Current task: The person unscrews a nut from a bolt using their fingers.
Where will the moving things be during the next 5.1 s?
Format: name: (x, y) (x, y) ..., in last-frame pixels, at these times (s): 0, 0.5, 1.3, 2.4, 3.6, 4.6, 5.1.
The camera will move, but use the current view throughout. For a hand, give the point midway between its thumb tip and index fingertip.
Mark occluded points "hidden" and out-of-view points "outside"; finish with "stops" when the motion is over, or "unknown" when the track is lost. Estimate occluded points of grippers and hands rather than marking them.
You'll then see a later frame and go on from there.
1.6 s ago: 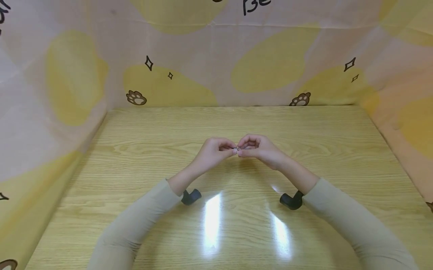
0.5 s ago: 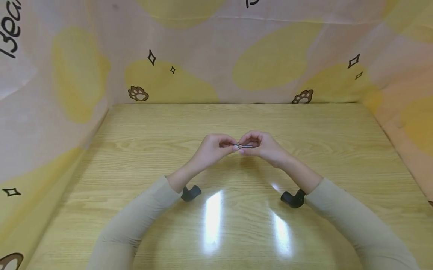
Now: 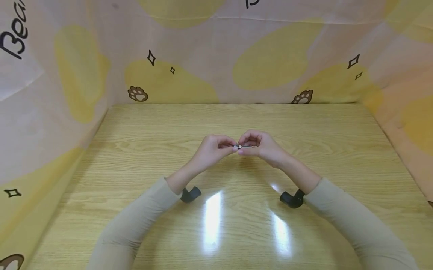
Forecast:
right hand: (236, 148) (235, 146) (236, 144) (238, 140) (235, 142) (233, 140) (234, 139)

